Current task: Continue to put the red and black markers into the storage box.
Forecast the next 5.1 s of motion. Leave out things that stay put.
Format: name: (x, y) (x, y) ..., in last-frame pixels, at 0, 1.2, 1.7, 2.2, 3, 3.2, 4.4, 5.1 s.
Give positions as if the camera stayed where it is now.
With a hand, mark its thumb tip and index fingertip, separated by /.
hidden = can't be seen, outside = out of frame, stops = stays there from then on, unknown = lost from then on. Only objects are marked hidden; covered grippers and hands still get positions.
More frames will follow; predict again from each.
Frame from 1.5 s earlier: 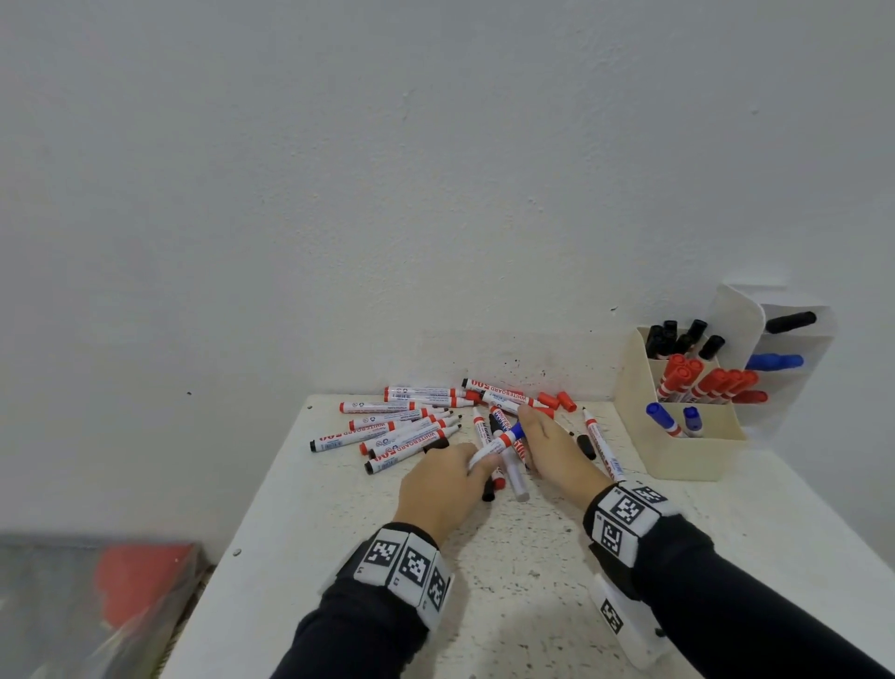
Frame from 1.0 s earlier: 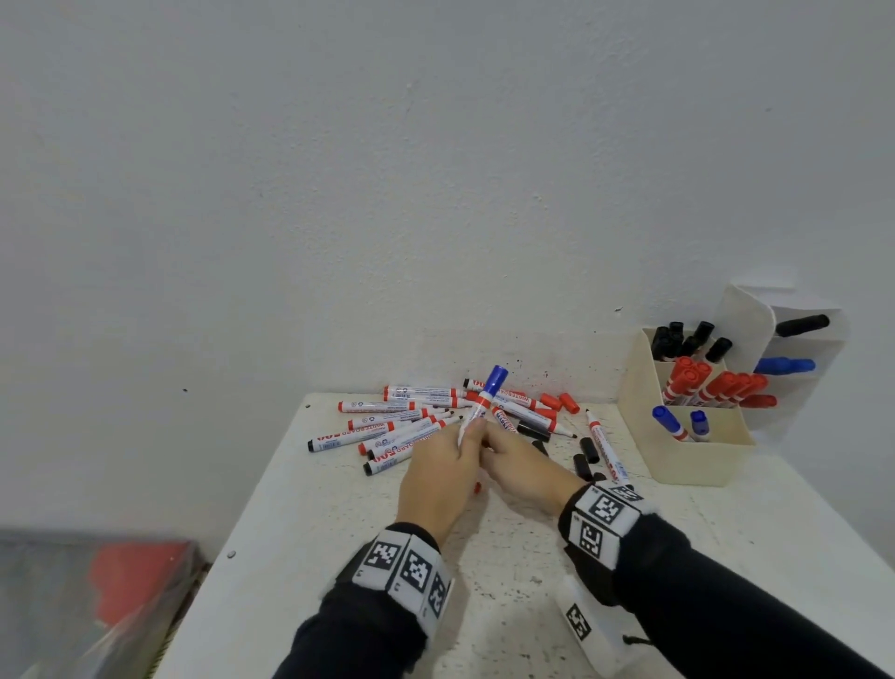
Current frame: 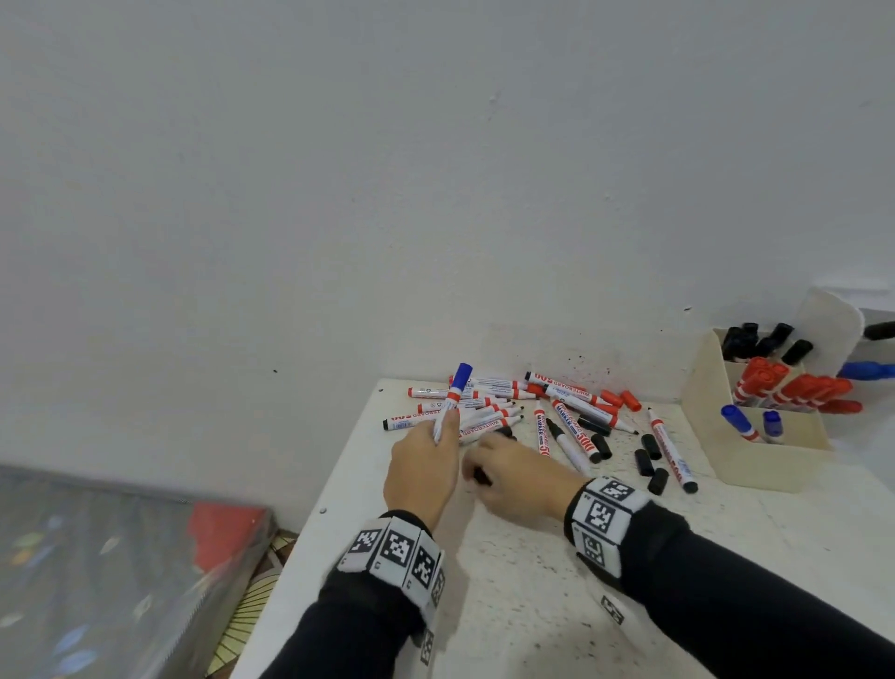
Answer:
blue-capped marker: (452, 399) (563, 445) (565, 444) (676, 353) (841, 345) (807, 372) (751, 402) (751, 402)
plain grey marker: (571, 449) (571, 449) (571, 449) (571, 449) (565, 431) (575, 439) (547, 431) (549, 427)
left hand: (448, 402)/(449, 446) (567, 447)/(552, 455) (568, 442)/(565, 471) (572, 446)/(565, 436) (594, 457)/(583, 448) (587, 464)/(576, 455) (531, 431)/(529, 442) (528, 428)/(527, 435)
right hand: (470, 480)/(461, 476) (586, 402)/(594, 447) (578, 404)/(585, 442) (720, 310)/(713, 307) (885, 310)/(856, 298) (814, 359)/(795, 349) (598, 438)/(575, 409) (612, 418)/(583, 404)

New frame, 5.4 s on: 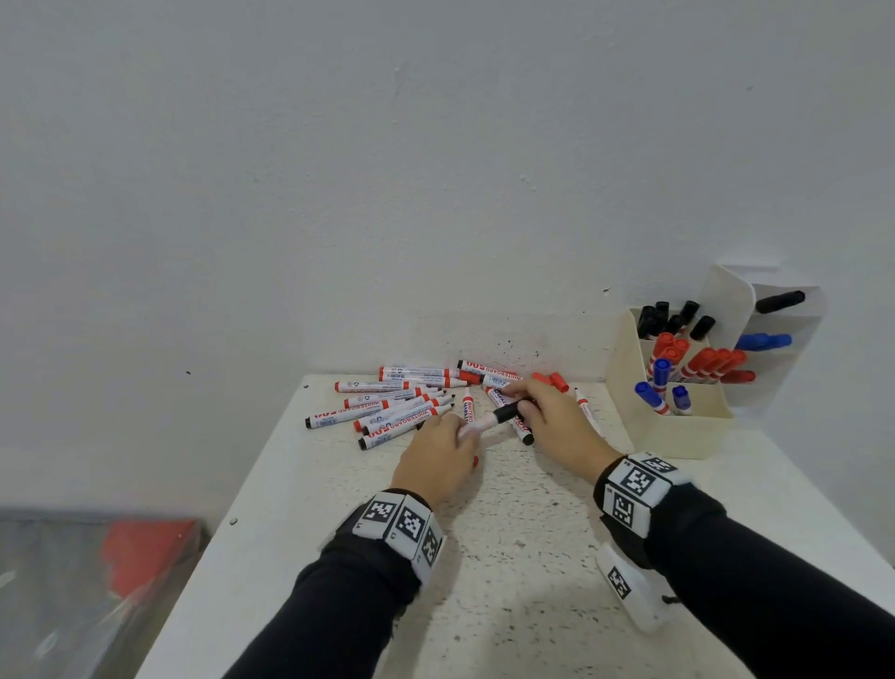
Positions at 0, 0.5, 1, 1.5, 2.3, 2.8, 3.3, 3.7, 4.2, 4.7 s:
plain grey marker: (488, 421) (500, 431) (505, 423) (768, 264) (780, 304) (789, 304) stops
black marker cap: (512, 410) (516, 421) (525, 403) (845, 241) (807, 300) stops
red whiteboard marker: (468, 412) (468, 412) (468, 412) (468, 412) (495, 444) (488, 429) (476, 409) stops
left hand: (477, 423)/(474, 429) (483, 427)/(486, 439) (484, 412)/(490, 443) (507, 454)/(503, 449) (487, 458)/(485, 438) (477, 432)/(470, 432) (463, 416)/(468, 432) (470, 420)/(475, 432) stops
right hand: (519, 398)/(500, 392) (518, 399)/(521, 414) (521, 395)/(523, 380) (832, 248)/(844, 220) (808, 313)/(817, 284) (605, 350)/(589, 350) (575, 446)/(571, 434) (555, 401)/(548, 390) (521, 393)/(527, 381) (536, 369)/(544, 361)

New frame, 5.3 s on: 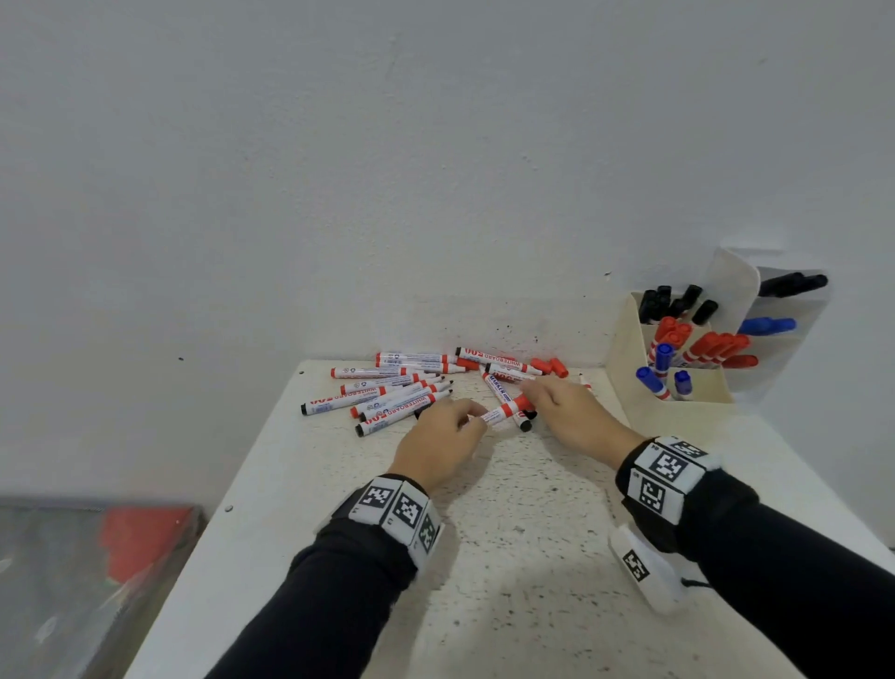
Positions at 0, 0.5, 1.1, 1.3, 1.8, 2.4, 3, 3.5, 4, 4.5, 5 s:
red whiteboard marker: (499, 413) (501, 417) (500, 421) (500, 418) (538, 365) (716, 318) hidden hidden hidden hidden hidden
red marker cap: (523, 402) (520, 409) (513, 412) (512, 410) (567, 324) (741, 287) hidden hidden hidden hidden hidden
black whiteboard marker: (502, 395) (502, 395) (502, 395) (502, 395) (502, 395) (499, 387) (497, 401) (436, 398) (426, 411) (436, 414) (437, 414)
black marker cap: hidden hidden hidden hidden hidden hidden hidden (461, 425) (464, 422) (486, 387) (470, 397)
left hand: (487, 413)/(493, 419) (492, 417)/(486, 437) (495, 415)/(485, 454) (496, 410)/(488, 449) (509, 389)/(509, 384) (532, 417)/(526, 407) (496, 419)/(488, 415) (418, 426)/(412, 401) (415, 419)/(403, 424) (406, 416)/(409, 402) (415, 409)/(418, 404)
right hand: (519, 379)/(528, 409) (523, 378)/(538, 415) (510, 386)/(510, 411) (506, 386)/(502, 406) (558, 326)/(546, 321) (738, 287)/(733, 266) (695, 316)/(688, 309) (518, 402)/(506, 401) (449, 432)/(452, 416) (488, 391)/(477, 371) (470, 393)/(466, 387)

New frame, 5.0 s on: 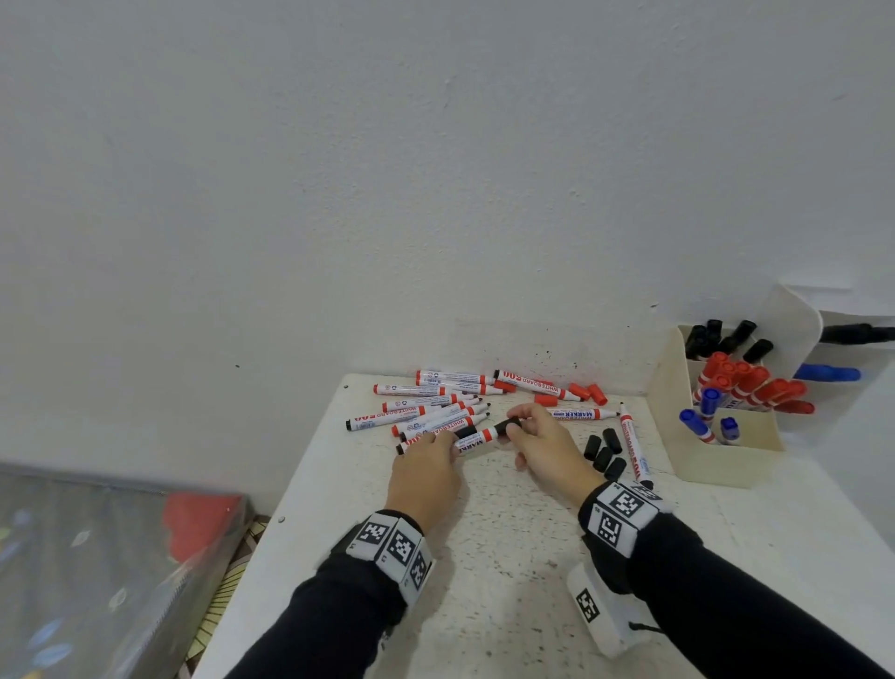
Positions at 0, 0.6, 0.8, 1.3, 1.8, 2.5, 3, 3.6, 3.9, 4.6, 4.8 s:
black whiteboard marker: (474, 440) (490, 444) (495, 446) (502, 429) (609, 347) (741, 306) hidden hidden hidden hidden hidden
black marker cap: (508, 426) (510, 431) (507, 436) (510, 418) (634, 308) (762, 271) hidden hidden hidden hidden hidden
black whiteboard marker: (448, 432) (448, 432) (448, 432) (448, 432) (448, 432) (448, 432) (448, 432) (469, 414) (470, 417) (495, 438) (495, 434)
black marker cap: (464, 431) (464, 431) (464, 431) (464, 431) (464, 431) (464, 431) (464, 431) (464, 431) (498, 477) (538, 423) (538, 420)
left hand: (454, 436)/(457, 428) (494, 445)/(489, 461) (492, 444)/(489, 477) (494, 438)/(499, 462) (443, 436)/(439, 424) (439, 429)/(438, 416) (436, 429)/(432, 421) (442, 423)/(431, 417) (460, 419)/(450, 419) (470, 429)/(470, 428) (470, 425)/(471, 423)
right hand: (508, 423)/(504, 416) (506, 405)/(513, 436) (504, 412)/(506, 440) (503, 397)/(502, 416) (621, 305)/(616, 297) (754, 269)/(745, 267) (693, 324)/(688, 335) (498, 460)/(478, 436) (490, 481)/(476, 469) (537, 426)/(527, 412) (535, 424)/(524, 410)

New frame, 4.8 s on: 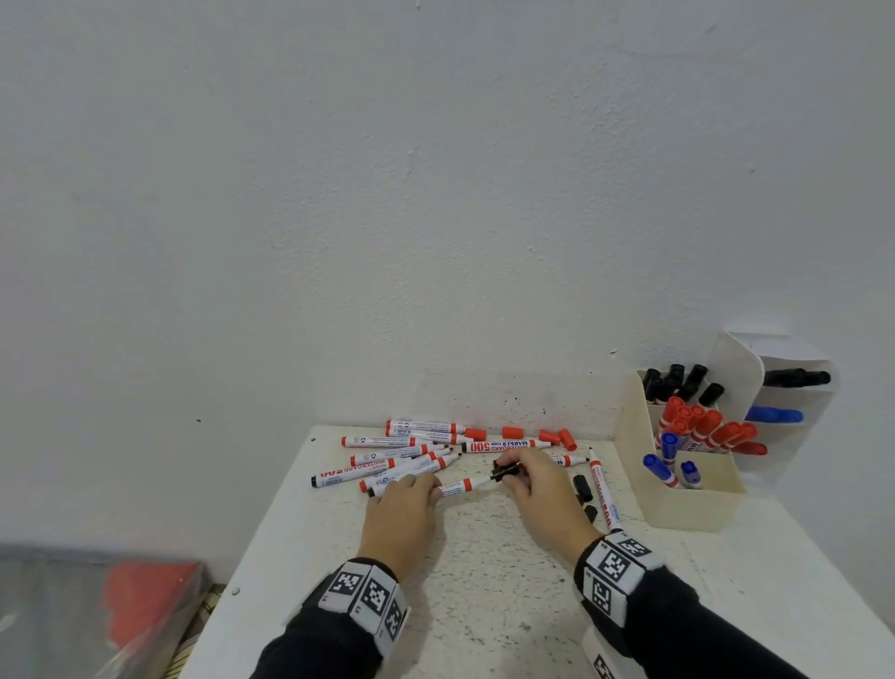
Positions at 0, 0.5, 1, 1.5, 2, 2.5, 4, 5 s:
black whiteboard marker: (464, 486) (463, 493) (477, 498) (478, 498) (464, 486) (476, 488) (660, 385) hidden
black marker cap: (506, 470) (490, 485) (496, 490) (490, 493) (504, 487) (522, 477) (707, 368) hidden
black whiteboard marker: (417, 473) (417, 473) (417, 473) (417, 473) (417, 473) (417, 473) (501, 488) (452, 483)
left hand: (438, 477)/(440, 475) (471, 505)/(456, 480) (471, 495)/(465, 509) (475, 496)/(460, 530) (420, 455)/(429, 451) (406, 490)/(409, 461) (426, 485)/(431, 483) (425, 481)/(430, 481)
right hand: (504, 473)/(493, 460) (492, 468)/(489, 477) (500, 454)/(514, 499) (485, 466)/(495, 500) (499, 451)/(507, 484) (508, 444)/(507, 463) (676, 356)/(672, 350) (556, 473)/(550, 469)

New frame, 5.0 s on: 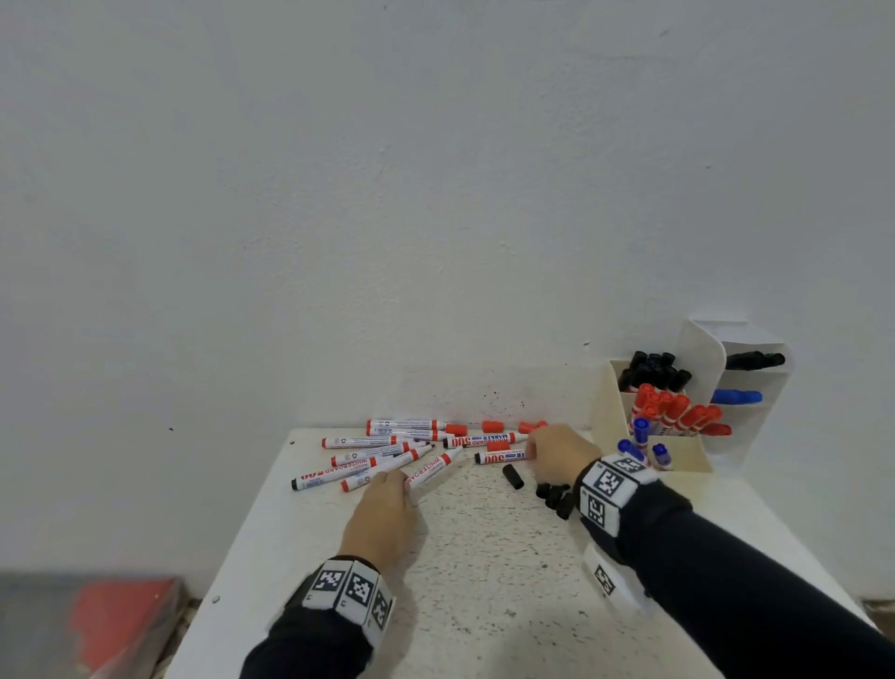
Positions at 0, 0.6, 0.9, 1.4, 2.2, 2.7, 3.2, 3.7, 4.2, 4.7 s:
black whiteboard marker: (432, 469) (433, 475) (433, 472) (434, 478) (445, 486) (438, 476) (451, 486) (563, 368) (645, 336) (623, 370)
black marker cap: hidden (536, 466) (511, 443) (484, 457) (475, 474) (472, 463) (500, 449) (595, 334) (667, 308) (627, 351)
red whiteboard marker: (386, 468) (386, 468) (386, 468) (386, 468) (386, 468) (386, 468) (409, 466) (418, 493) stops
left hand: (407, 477)/(412, 478) (417, 479)/(416, 486) (421, 477)/(421, 487) (436, 485)/(434, 487) (440, 484)/(440, 516) (413, 457)/(427, 473) (395, 473)/(395, 465) (397, 491)/(399, 482) stops
right hand: (536, 463)/(530, 459) (523, 476)/(524, 459) (507, 449)/(497, 433) (485, 455)/(473, 445) (474, 458)/(473, 480) (473, 446)/(464, 464) (492, 431)/(486, 451) (588, 333)/(581, 319) (668, 306)/(656, 300) (641, 345)/(629, 349)

